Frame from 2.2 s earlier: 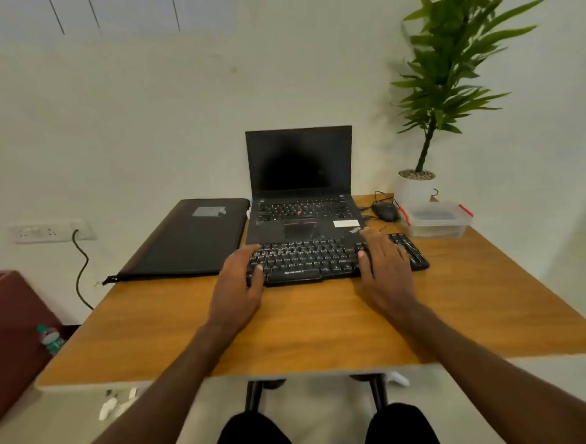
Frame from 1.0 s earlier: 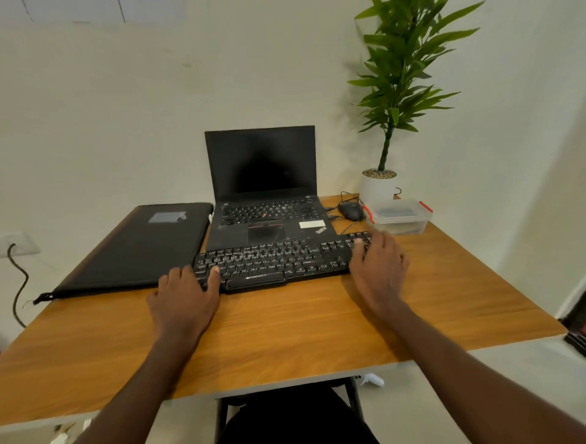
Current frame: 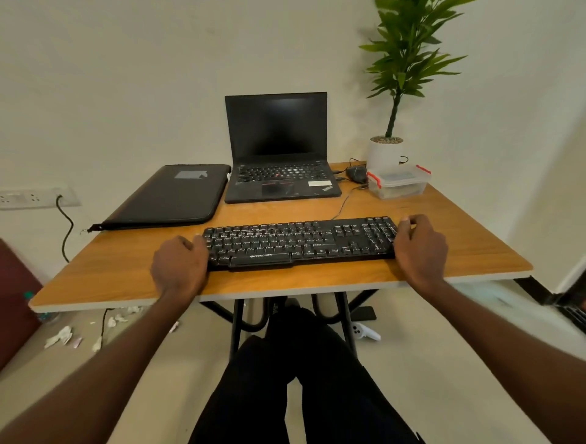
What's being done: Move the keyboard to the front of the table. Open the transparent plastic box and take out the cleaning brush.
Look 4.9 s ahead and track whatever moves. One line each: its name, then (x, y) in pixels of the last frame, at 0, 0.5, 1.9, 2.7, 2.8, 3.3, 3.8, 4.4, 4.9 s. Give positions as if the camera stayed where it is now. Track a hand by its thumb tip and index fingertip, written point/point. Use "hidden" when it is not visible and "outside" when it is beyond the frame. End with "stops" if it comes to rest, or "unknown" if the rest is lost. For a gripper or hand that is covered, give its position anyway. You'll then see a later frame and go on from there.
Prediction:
transparent plastic box with red clips: (399, 184) (399, 184) (392, 185) (411, 190) (418, 196) (419, 209) (422, 209) (427, 208) (427, 208)
transparent plastic lid: (399, 174) (399, 174) (390, 177) (408, 181) (414, 186) (413, 199) (415, 200) (417, 193) (443, 232)
left hand: (195, 234)/(195, 259) (192, 231)/(184, 256) (345, 203)/(335, 206) (383, 175)/(389, 175) (384, 181)/(390, 179) (390, 197)/(385, 197) (381, 201)/(380, 201) (390, 193)/(391, 193) (408, 229)/(417, 224)
right hand: (410, 218)/(410, 223) (403, 217)/(401, 225) (406, 194)/(399, 172) (441, 176)/(442, 172) (453, 178)/(452, 176) (461, 195)/(455, 191) (467, 196)/(465, 200) (470, 193)/(469, 191) (504, 223)/(488, 229)

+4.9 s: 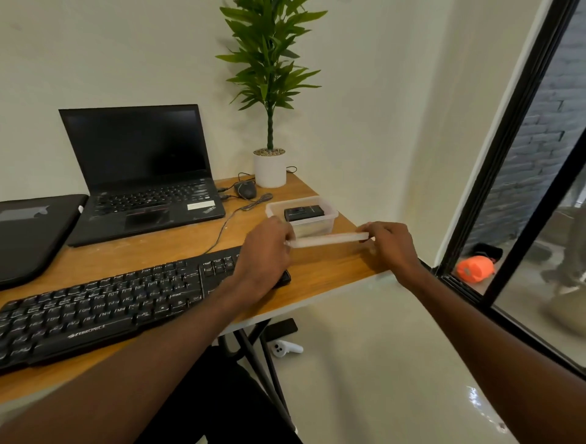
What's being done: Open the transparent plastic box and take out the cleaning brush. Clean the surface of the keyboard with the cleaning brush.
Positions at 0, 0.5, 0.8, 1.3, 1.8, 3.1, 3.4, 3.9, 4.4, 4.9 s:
black cleaning brush: (304, 213) (304, 213) (298, 213) (282, 184) (107, 246) outside (2, 277) (2, 264) outside (27, 263)
left hand: (286, 247)/(294, 241) (279, 218)/(276, 209) (281, 218)/(271, 216) (252, 220)/(244, 196) (34, 274)/(30, 254) (13, 368)/outside (16, 366)/outside (15, 366)/outside (16, 366)/outside (15, 367)/outside
right hand: (370, 226)/(359, 234) (328, 207)/(322, 206) (298, 211)/(304, 205) (270, 184)/(288, 179) (110, 245)/(102, 235) outside outside outside outside (31, 281)/(4, 248)

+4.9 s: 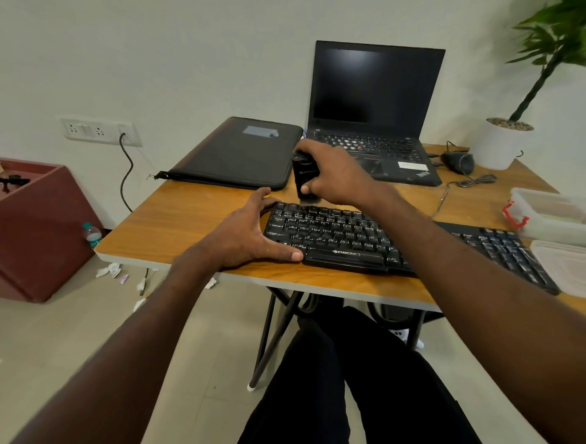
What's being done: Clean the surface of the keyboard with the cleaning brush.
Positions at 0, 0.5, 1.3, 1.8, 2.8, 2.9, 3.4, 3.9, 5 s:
black cleaning brush: (306, 178) (306, 182) (299, 183) (306, 171) (327, 188) (341, 190) (332, 183) (352, 178) (373, 181)
left hand: (301, 261)/(275, 189) (302, 261)/(275, 189) (301, 260)/(276, 190) (303, 261)/(277, 190) (301, 261)/(278, 191) (299, 261)/(277, 191) (304, 237)/(280, 189) (308, 203)/(297, 190) (303, 206)/(299, 197)
right hand: (303, 194)/(293, 160) (311, 191)/(297, 158) (295, 190)/(288, 158) (302, 185)/(292, 144) (334, 193)/(315, 161) (341, 191)/(324, 159) (331, 190)/(319, 150) (351, 189)/(334, 151) (371, 186)/(357, 150)

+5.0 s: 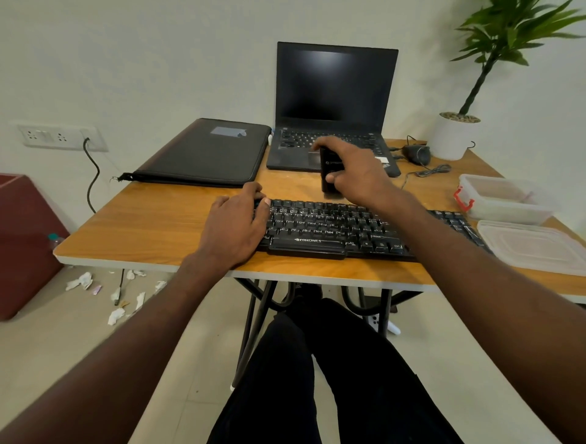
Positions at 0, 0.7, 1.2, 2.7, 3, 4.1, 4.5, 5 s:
black cleaning brush: (331, 171) (320, 178) (337, 178) (379, 180) (395, 177) (254, 180) (247, 175) (251, 185)
left hand: (265, 197)/(262, 190) (265, 199)/(263, 191) (282, 194)/(275, 186) (300, 204)/(295, 195) (301, 203)/(295, 196) (252, 254)/(244, 182) stops
right hand: (330, 176)/(314, 142) (328, 186)/(306, 156) (334, 179)/(322, 149) (368, 177)/(365, 159) (384, 180)/(384, 157) (234, 177)/(226, 157) (228, 178)/(219, 157) (232, 190)/(222, 175)

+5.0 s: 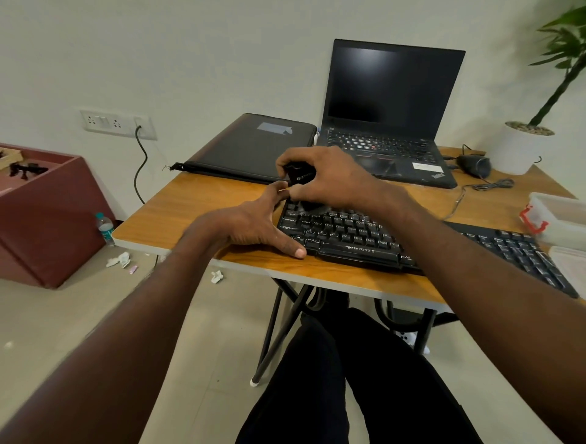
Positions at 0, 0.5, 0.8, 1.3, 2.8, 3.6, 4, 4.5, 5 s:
black cleaning brush: (306, 186) (311, 175) (306, 169) (310, 179) (334, 183) (355, 181) (367, 192) (354, 192) (367, 182)
left hand: (303, 256)/(294, 184) (304, 257)/(296, 184) (304, 256)/(295, 184) (305, 258)/(295, 185) (302, 257)/(293, 185) (318, 192)/(311, 180) (318, 193)/(312, 188) stops
right hand: (287, 189)/(278, 173) (295, 174)/(287, 155) (293, 167)/(290, 146) (292, 175)/(285, 157) (317, 184)/(309, 166) (343, 189)/(338, 159) (350, 198)/(345, 171) (346, 199)/(336, 177) (355, 183)/(354, 157)

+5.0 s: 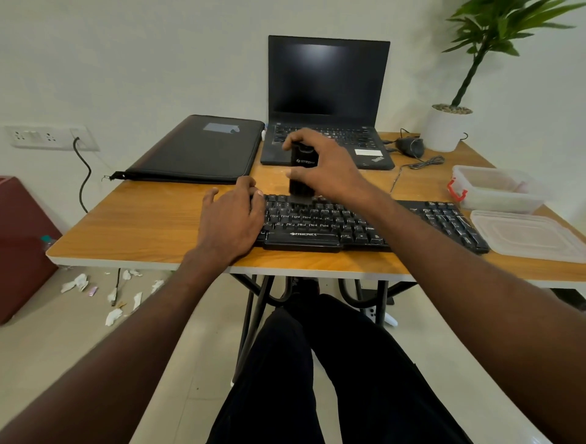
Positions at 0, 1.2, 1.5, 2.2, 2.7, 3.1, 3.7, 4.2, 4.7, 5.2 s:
black cleaning brush: (303, 171) (325, 179) (332, 175) (340, 179) (371, 182) (373, 173) (392, 184) (366, 168) (261, 168) (236, 178)
left hand: (258, 189)/(256, 184) (285, 197)/(280, 193) (285, 198)/(281, 194) (284, 197)/(282, 195) (283, 198)/(281, 193) (284, 198)/(281, 192) (283, 199)/(281, 194) (286, 193)/(269, 170) (254, 256)/(241, 175) (259, 247)/(237, 170)
right hand: (292, 173)/(288, 148) (315, 189)/(305, 167) (316, 177)/(311, 156) (331, 180)/(323, 162) (353, 182)/(347, 170) (355, 171)/(353, 155) (378, 180)/(373, 162) (357, 169)/(360, 137) (252, 165)/(251, 133) (235, 192)/(209, 154)

